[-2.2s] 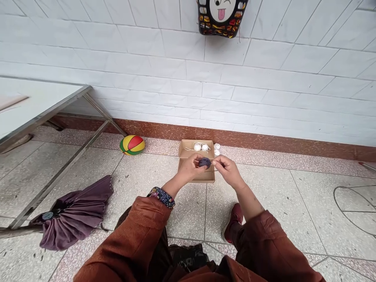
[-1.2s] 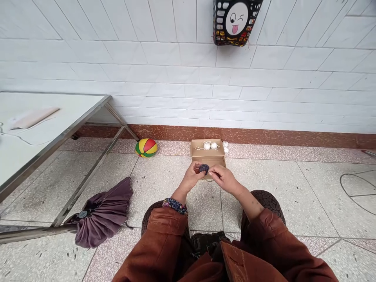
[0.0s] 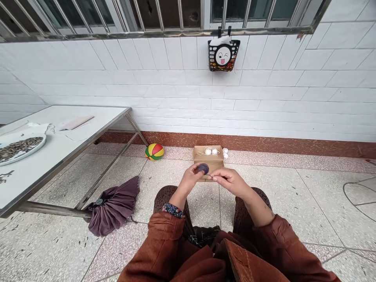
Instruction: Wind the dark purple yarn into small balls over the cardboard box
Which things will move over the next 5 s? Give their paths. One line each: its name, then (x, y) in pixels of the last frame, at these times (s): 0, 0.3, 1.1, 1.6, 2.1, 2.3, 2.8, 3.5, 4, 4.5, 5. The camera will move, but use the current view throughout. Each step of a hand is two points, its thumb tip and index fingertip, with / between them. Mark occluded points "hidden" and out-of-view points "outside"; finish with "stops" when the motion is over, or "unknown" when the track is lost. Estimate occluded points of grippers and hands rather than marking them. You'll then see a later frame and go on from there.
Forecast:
dark purple yarn ball: (203, 168) (212, 184) (206, 170) (199, 151) (194, 140) (199, 148) (196, 148) (201, 151) (204, 158) (199, 151) (209, 160)
left hand: (205, 171)/(204, 164) (210, 189)/(209, 168) (207, 177)/(204, 160) (204, 156)/(201, 148) (196, 142)/(193, 136) (204, 152)/(199, 145) (197, 150)/(196, 144) (201, 154)/(201, 146) (205, 163)/(204, 150) (201, 154)/(199, 148) (210, 165)/(210, 149)
right hand: (212, 177)/(208, 179) (211, 164)/(211, 166) (208, 162)/(207, 166) (203, 150)/(201, 154) (200, 151)/(201, 155) (201, 152)/(201, 156) (202, 154)/(202, 157) (206, 152)/(207, 156) (209, 150)/(206, 153) (204, 160)/(204, 164) (210, 151)/(210, 155)

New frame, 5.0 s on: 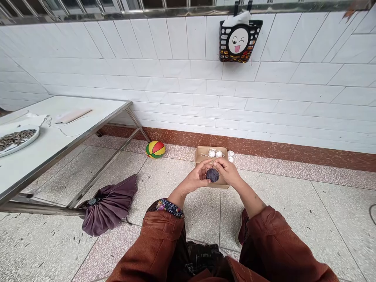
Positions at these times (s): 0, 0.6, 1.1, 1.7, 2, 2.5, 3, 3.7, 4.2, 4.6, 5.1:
dark purple yarn ball: (212, 175) (204, 167) (206, 168) (213, 177) (209, 169) (205, 169) (205, 158) (207, 162) (207, 165) (207, 162) (211, 168)
left hand: (212, 183)/(214, 161) (208, 173)/(205, 162) (207, 173)/(209, 162) (213, 185)/(215, 166) (211, 175)/(210, 163) (211, 174)/(206, 166) (205, 162)/(205, 155) (205, 164)/(209, 155) (210, 171)/(209, 158) (207, 165)/(209, 156) (211, 172)/(214, 160)
right hand: (214, 163)/(213, 168) (207, 178)/(209, 183) (212, 168)/(211, 172) (218, 163)/(217, 167) (211, 169)/(210, 172) (211, 172)/(210, 176) (209, 168)/(208, 172) (210, 158)/(208, 162) (213, 163)/(212, 167) (209, 166)/(206, 168) (216, 156)/(215, 160)

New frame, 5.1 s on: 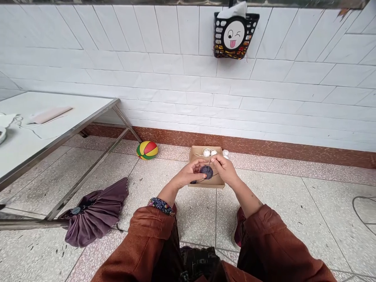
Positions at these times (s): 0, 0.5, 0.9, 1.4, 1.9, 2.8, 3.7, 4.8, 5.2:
dark purple yarn ball: (206, 172) (201, 158) (210, 172) (199, 157) (209, 168) (210, 169) (207, 168) (202, 164) (206, 170)
left hand: (207, 177)/(209, 163) (202, 161)/(201, 153) (211, 178)/(213, 159) (201, 159)/(200, 153) (208, 171)/(211, 156) (209, 171)/(212, 156) (206, 170)/(209, 156) (203, 167)/(204, 157) (208, 176)/(207, 157)
right hand: (212, 159)/(210, 163) (203, 170)/(202, 174) (214, 158)/(213, 163) (204, 171)/(203, 175) (214, 158)/(213, 162) (213, 158)/(211, 163) (212, 159)/(212, 165) (206, 169)/(206, 173) (213, 161)/(213, 166)

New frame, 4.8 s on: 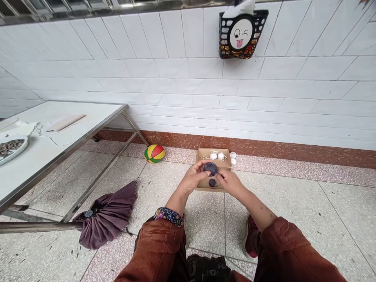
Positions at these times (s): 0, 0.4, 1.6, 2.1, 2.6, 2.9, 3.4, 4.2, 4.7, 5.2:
dark purple yarn ball: (210, 169) (215, 176) (210, 171) (210, 169) (223, 182) (213, 168) (209, 166) (212, 170) (212, 171) (218, 170)
left hand: (211, 173)/(212, 162) (217, 182)/(215, 161) (213, 175)/(212, 165) (210, 175)/(212, 162) (222, 189)/(225, 167) (215, 174)/(215, 163) (213, 171)/(212, 159) (217, 176)/(215, 164) (218, 175)/(216, 166) (218, 174)/(221, 163)
right hand: (215, 174)/(214, 178) (221, 167)/(221, 171) (215, 183)/(215, 188) (216, 179)/(216, 184) (225, 172)/(224, 177) (218, 188)/(219, 193) (214, 190)/(217, 196) (218, 177)/(217, 182) (216, 187)/(215, 190) (223, 170)/(222, 174)

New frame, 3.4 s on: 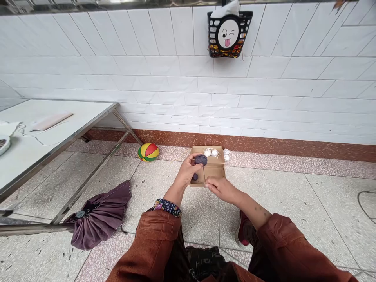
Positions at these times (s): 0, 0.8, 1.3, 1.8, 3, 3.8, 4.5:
dark purple yarn ball: (201, 161) (204, 164) (203, 166) (209, 164) (204, 165) (198, 158) (209, 165)
left hand: (204, 165)/(203, 155) (208, 171)/(206, 159) (209, 169)/(207, 161) (209, 167)/(212, 157) (208, 172)/(204, 155) (200, 160)/(199, 154) (209, 170)/(211, 158)
right hand: (205, 183)/(209, 189) (209, 171)/(208, 175) (208, 180)/(207, 184) (214, 165)/(213, 168) (208, 173)/(208, 178) (203, 180)/(205, 185) (213, 167)/(212, 170)

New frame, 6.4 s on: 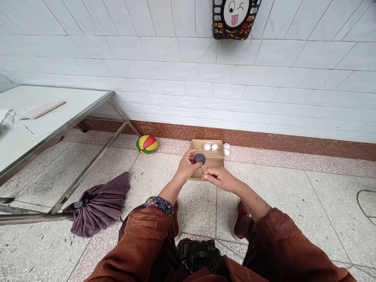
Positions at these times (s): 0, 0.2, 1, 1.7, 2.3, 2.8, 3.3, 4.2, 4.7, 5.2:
dark purple yarn ball: (199, 159) (203, 164) (205, 167) (198, 159) (207, 164) (202, 165) (202, 158) (205, 163) (205, 169) (205, 165)
left hand: (203, 163)/(198, 151) (206, 171)/(203, 153) (206, 174)/(207, 161) (201, 162)/(199, 154) (205, 169)/(208, 153) (205, 169)/(204, 157) (200, 161)/(202, 153) (205, 167)/(206, 155) (207, 175)/(206, 157) (204, 167)/(207, 159)
right hand: (203, 176)/(204, 181) (211, 164)/(209, 168) (212, 161)/(211, 165) (204, 172)/(205, 176) (210, 162)/(209, 166) (207, 169)/(207, 172) (209, 164)/(207, 167) (210, 164)/(209, 168) (210, 164)/(208, 167) (209, 167)/(204, 167)

